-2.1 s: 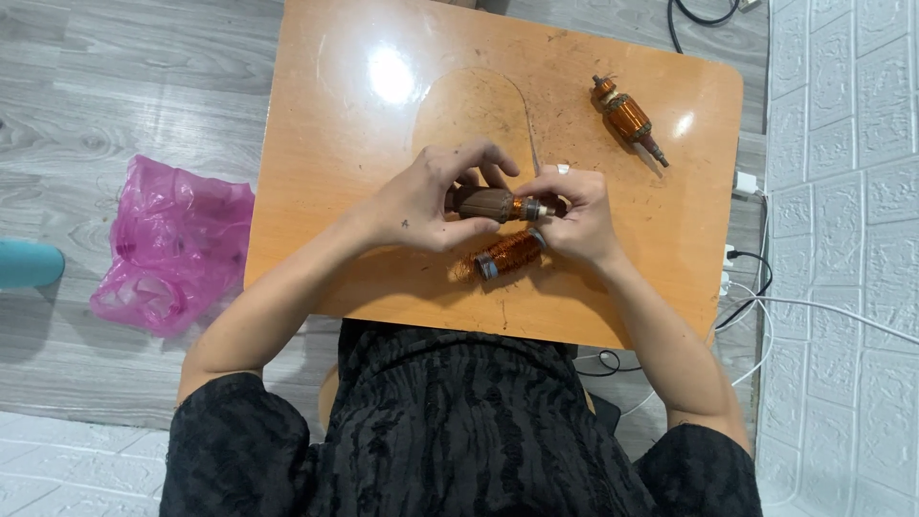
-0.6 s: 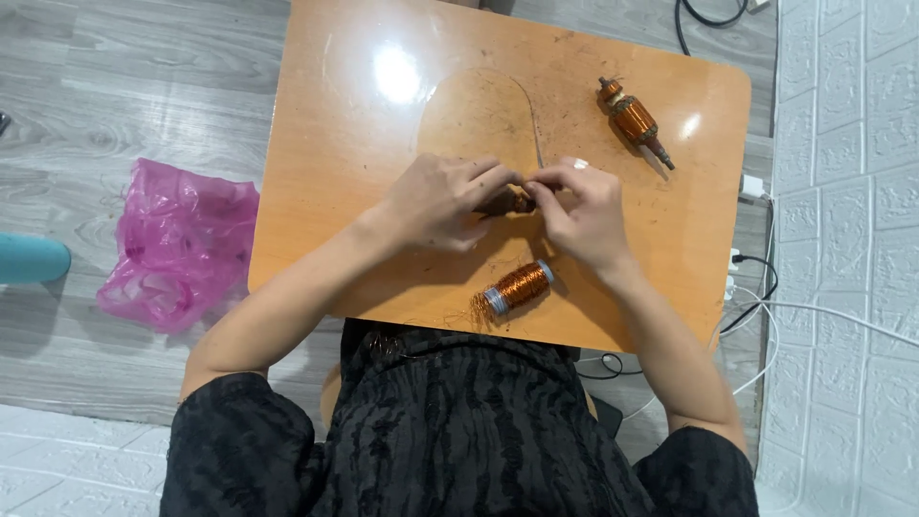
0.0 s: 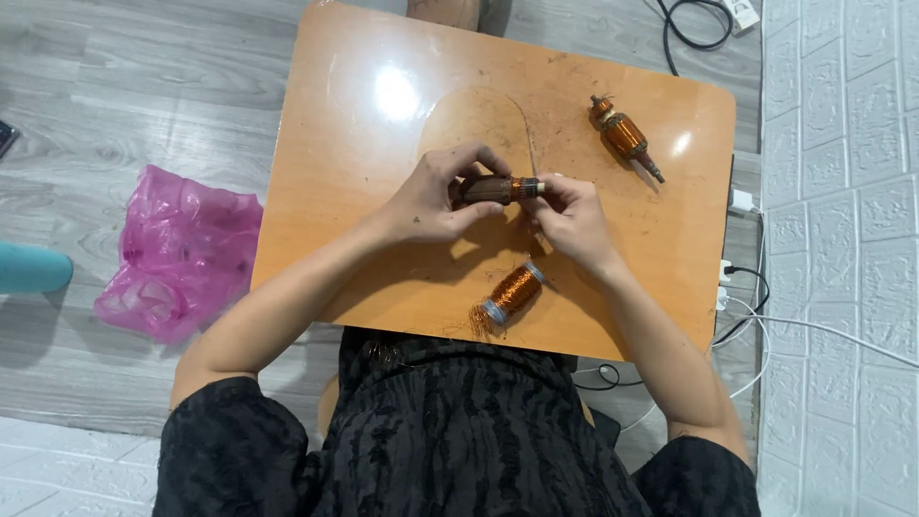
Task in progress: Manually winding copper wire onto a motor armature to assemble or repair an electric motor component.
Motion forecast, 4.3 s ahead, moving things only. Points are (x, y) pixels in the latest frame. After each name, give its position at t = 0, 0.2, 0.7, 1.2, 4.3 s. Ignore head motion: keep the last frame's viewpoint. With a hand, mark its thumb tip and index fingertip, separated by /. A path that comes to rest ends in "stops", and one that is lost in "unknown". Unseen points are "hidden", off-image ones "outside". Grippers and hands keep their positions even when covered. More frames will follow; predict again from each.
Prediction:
left hand: (502, 204)/(506, 170) (504, 218)/(511, 188) (498, 193)/(495, 171) (495, 196)/(498, 159) unknown
right hand: (522, 197)/(515, 195) (545, 168)/(538, 171) (513, 198)/(514, 199) (508, 196)/(514, 197) (525, 195)/(517, 180)

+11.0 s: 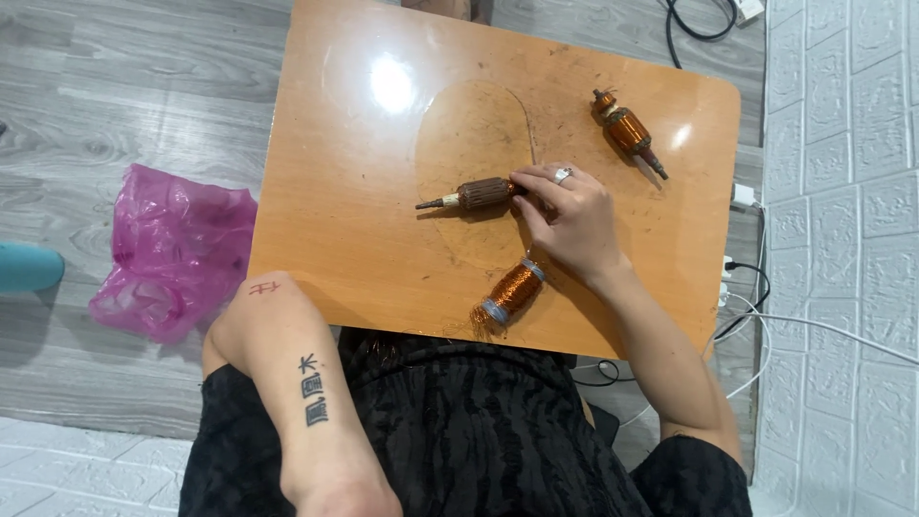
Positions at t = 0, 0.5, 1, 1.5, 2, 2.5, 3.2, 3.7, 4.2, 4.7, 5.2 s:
dark brown motor armature: (482, 192) (487, 191) (493, 189) (490, 194) (486, 189) (500, 189) (505, 192) (506, 191) (506, 187) (494, 194) (498, 212)
turquoise tumbler: (27, 267) (27, 267) (27, 267) (27, 267) (27, 267) (27, 267) (27, 267) (27, 267) (27, 267) outside outside
round turquoise tumbler lid: hidden hidden outside outside outside outside outside (29, 366) (42, 362) stops
right hand: (520, 195)/(514, 179) (523, 195)/(517, 179) (530, 197)/(524, 176) (530, 203)/(523, 179) (527, 197)/(521, 173) (544, 198)/(537, 173) (549, 197)/(540, 173) (549, 198)/(541, 174) (549, 193)/(541, 168) (534, 202)/(528, 179) (542, 208)/(533, 180)

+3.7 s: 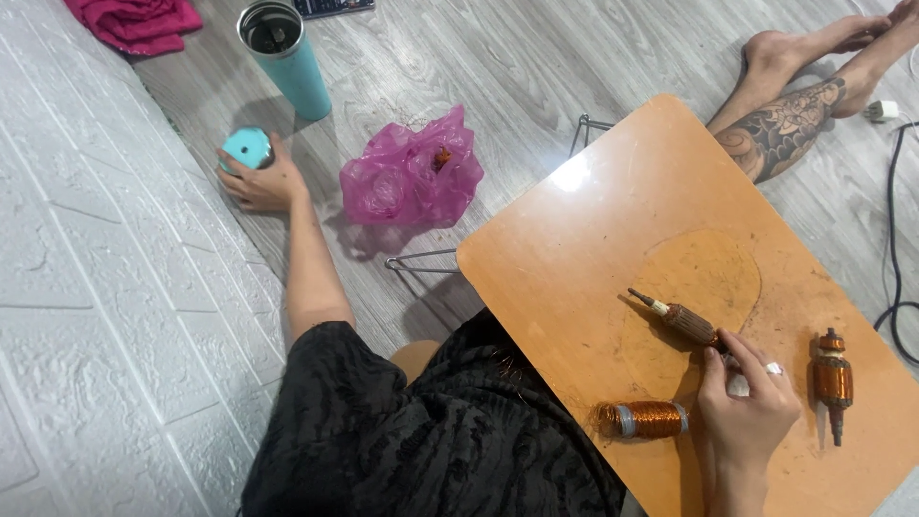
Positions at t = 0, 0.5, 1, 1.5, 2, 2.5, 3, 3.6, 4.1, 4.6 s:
dark brown motor armature: (688, 322) (692, 319) (685, 318) (678, 334) (654, 373) (649, 374) (648, 377) (629, 423) stops
turquoise tumbler: (289, 63) (289, 63) (299, 71) (456, 74) (767, 234) (751, 258) (737, 279) (740, 309) (722, 367) (711, 422)
round turquoise tumbler lid: (247, 149) (261, 154) (270, 160) stops
black drinking straw: hidden hidden hidden hidden hidden hidden hidden (759, 320) (726, 434) (586, 508)
left hand: (278, 132)/(215, 144) (301, 143)/(218, 139) (319, 46)/(244, 20) (467, 120)/(405, 26) (778, 304)/(798, 188) (763, 314)/(776, 209) (748, 326)/(744, 240) (771, 352)/(780, 282) (702, 418)/(722, 379) (674, 504)/(674, 462)
right hand: (716, 355)/(727, 333) (721, 352)/(733, 329) (712, 350)/(723, 330) (718, 361)/(729, 335) (666, 383)/(675, 365) (656, 388)/(669, 363) (654, 386)/(669, 360) (773, 351)/(787, 391) (684, 504)/outside outside

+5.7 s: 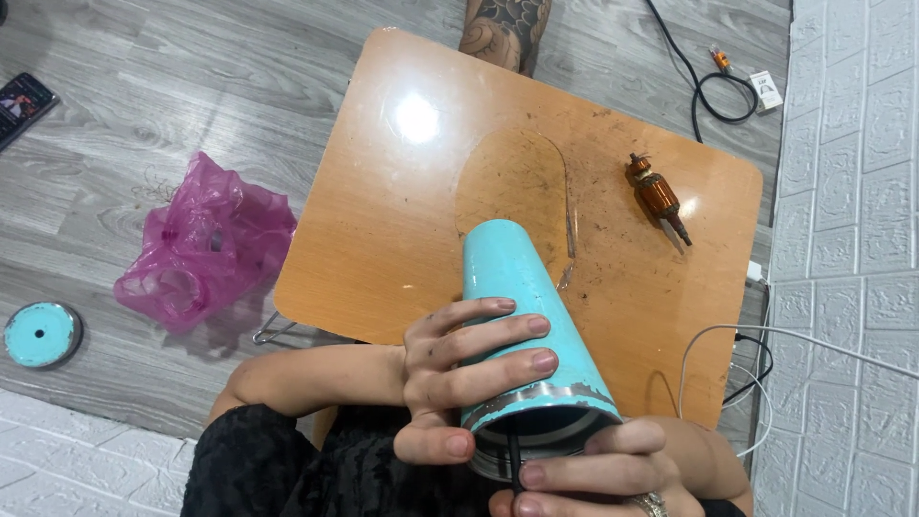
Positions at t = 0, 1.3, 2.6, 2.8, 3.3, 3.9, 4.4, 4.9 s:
dark brown motor armature: (530, 351) (530, 351) (530, 351) (531, 369) stops
spool of copper wire: (564, 344) (564, 344) (564, 344) (564, 344) (486, 439) (484, 430) (493, 423) (496, 419)
turquoise tumbler: (528, 345) (530, 343) outside outside outside (39, 235) stops
round turquoise tumbler lid: (42, 335) (42, 335) (42, 335) (42, 335) (42, 335) (40, 338) outside outside
left hand: (532, 457)/(476, 439) (530, 455)/(480, 436) outside outside outside (86, 310)/(4, 334) outside (18, 180)/outside
right hand: (489, 487)/(516, 510) (492, 488)/(519, 510) (592, 418)/(569, 342) (577, 438)/(559, 343) (570, 417)/(543, 382) (556, 388)/(534, 381) (563, 382)/(546, 375) (553, 386)/(543, 376)

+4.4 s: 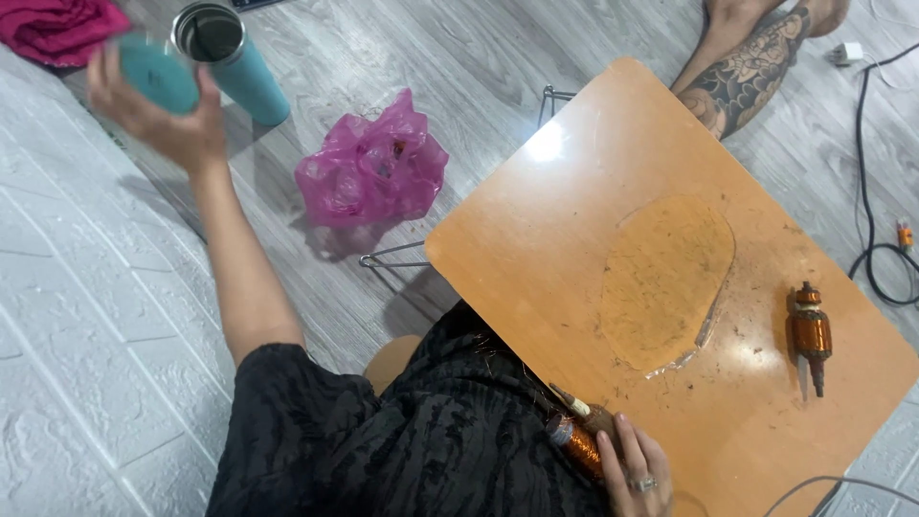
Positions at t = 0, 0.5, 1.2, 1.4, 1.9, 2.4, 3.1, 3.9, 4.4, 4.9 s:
dark brown motor armature: (602, 424) (604, 423) (591, 409) (608, 412) (608, 418) (602, 406) (697, 204) (687, 256) (693, 269) (702, 268)
spool of copper wire: (577, 447) (577, 445) (573, 431) (578, 428) (584, 438) (584, 436) (668, 337) (652, 359) stops
round turquoise tumbler lid: (155, 75) (213, 29) hidden hidden hidden hidden hidden hidden hidden hidden
left hand: (210, 64)/(127, 46) (265, 39)/outside (561, 398)/(583, 399) (560, 392)/(586, 398) (587, 394)/(602, 395) (590, 411)/(594, 399) (695, 187)/(680, 211) (691, 270)/(722, 245) (701, 279)/(743, 266) (709, 285)/(756, 276)
right hand: (609, 449)/(600, 433) (602, 448)/(600, 433) (582, 429)/(578, 422) (601, 442)/(583, 426) (611, 455)/(591, 434) (612, 450)/(594, 427) (696, 340)/(675, 317) (709, 289)/(747, 289) (739, 306)/(752, 300) (752, 313)/(770, 304)

